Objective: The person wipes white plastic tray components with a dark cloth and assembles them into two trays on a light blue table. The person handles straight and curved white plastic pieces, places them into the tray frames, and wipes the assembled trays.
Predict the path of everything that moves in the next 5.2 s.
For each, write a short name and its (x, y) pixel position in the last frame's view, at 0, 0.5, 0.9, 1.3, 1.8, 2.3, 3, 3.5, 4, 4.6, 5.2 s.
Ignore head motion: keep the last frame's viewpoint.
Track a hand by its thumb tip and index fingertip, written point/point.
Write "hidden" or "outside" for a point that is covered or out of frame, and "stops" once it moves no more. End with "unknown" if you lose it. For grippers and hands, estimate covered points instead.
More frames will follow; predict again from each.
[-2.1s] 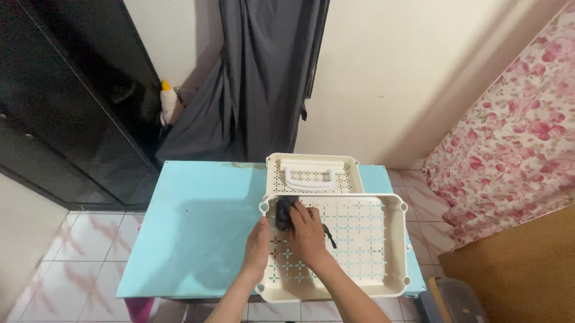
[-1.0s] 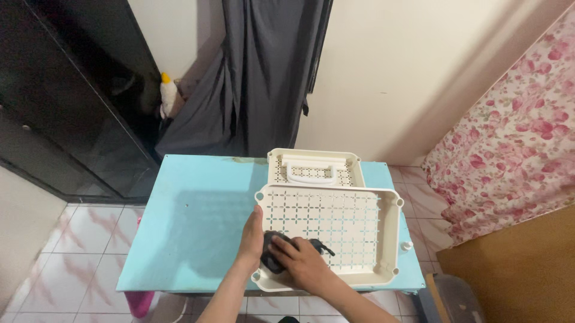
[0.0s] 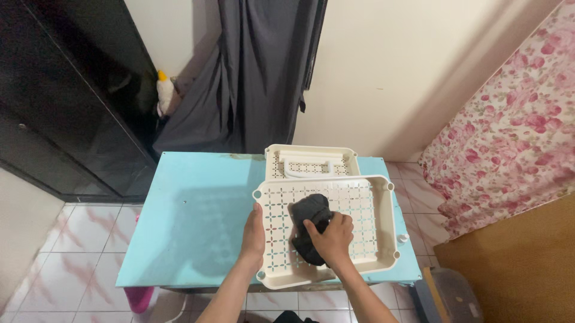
cream perforated plastic tray: (325, 231) (321, 225) (332, 232) (332, 228) (339, 237) (334, 232) (330, 224) (341, 233) (330, 219) (327, 223) (330, 228)
dark cloth: (312, 226) (339, 226) (313, 227) (361, 215) (321, 218) (351, 220) (337, 221) (316, 216) (303, 236) (338, 239) (308, 234)
left hand: (255, 204)/(269, 206) (257, 203)/(267, 204) (261, 205)/(273, 205) (260, 204)/(275, 205) (269, 206)/(279, 204) (266, 202)/(281, 202) (258, 198)/(274, 198) (270, 203)/(278, 202) (259, 197)/(273, 197) (253, 193)/(271, 195) (262, 200)/(275, 200)
right hand: (308, 224)/(333, 213) (317, 218)/(329, 208) (281, 250)/(281, 219) (333, 199)/(349, 183) (293, 219)/(295, 194) (321, 211)/(331, 191) (313, 228)/(308, 204) (297, 207)/(290, 186) (278, 252)/(265, 232) (319, 269)/(308, 266) (286, 240)/(277, 220)

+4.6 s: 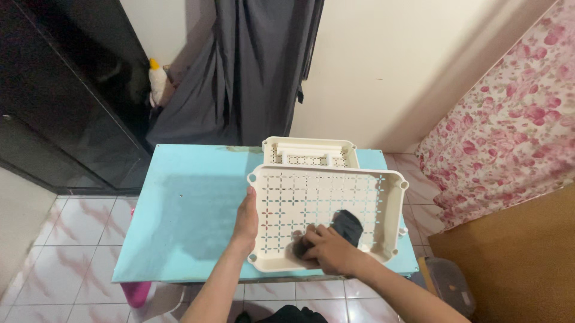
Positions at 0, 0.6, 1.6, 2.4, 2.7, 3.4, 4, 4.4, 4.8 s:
cream perforated plastic tray: (325, 218) (329, 223) (323, 230) (314, 225) (305, 211) (314, 229) (310, 244) (317, 245) (321, 246)
dark cloth: (336, 233) (306, 228) (352, 221) (336, 222) (332, 199) (332, 199) (321, 207) (311, 209) (322, 216)
left hand: (250, 188)/(268, 189) (259, 194)/(272, 194) (256, 207)/(271, 208) (247, 208)/(263, 206) (236, 218)/(254, 209) (244, 205)/(258, 208) (261, 197)/(267, 199) (269, 198)/(273, 196) (274, 198)/(281, 197)
right hand: (317, 263)/(306, 260) (284, 235)/(274, 215) (357, 194)/(362, 180) (344, 203)/(353, 186) (350, 226)/(386, 220) (359, 213)/(356, 201) (298, 221)/(294, 202) (284, 200)/(282, 178) (303, 198)/(306, 177)

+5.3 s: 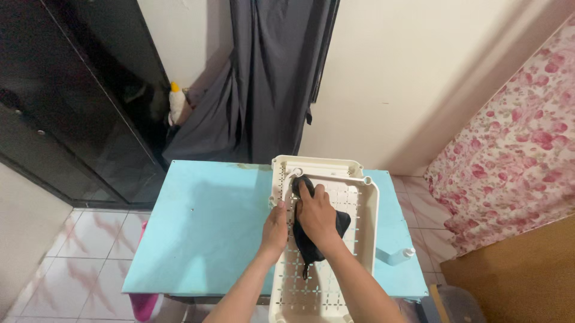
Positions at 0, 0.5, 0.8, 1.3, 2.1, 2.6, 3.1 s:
cream perforated plastic tray: (325, 253) (323, 251) (326, 255) (318, 252) (305, 258) (299, 256) (296, 258)
dark cloth: (317, 226) (328, 231) (309, 233) (314, 271) (319, 214) (339, 223) (336, 229)
left hand: (280, 204)/(284, 205) (274, 205)/(284, 205) (280, 209)/(282, 207) (269, 205)/(279, 208) (286, 218)/(284, 218) (274, 212)/(276, 217) (280, 213)/(278, 218)
right hand: (302, 200)/(303, 182) (323, 202)/(328, 187) (290, 205)/(291, 186) (293, 263)/(281, 242) (318, 197)/(323, 186) (347, 208)/(350, 190) (336, 206)/(347, 201)

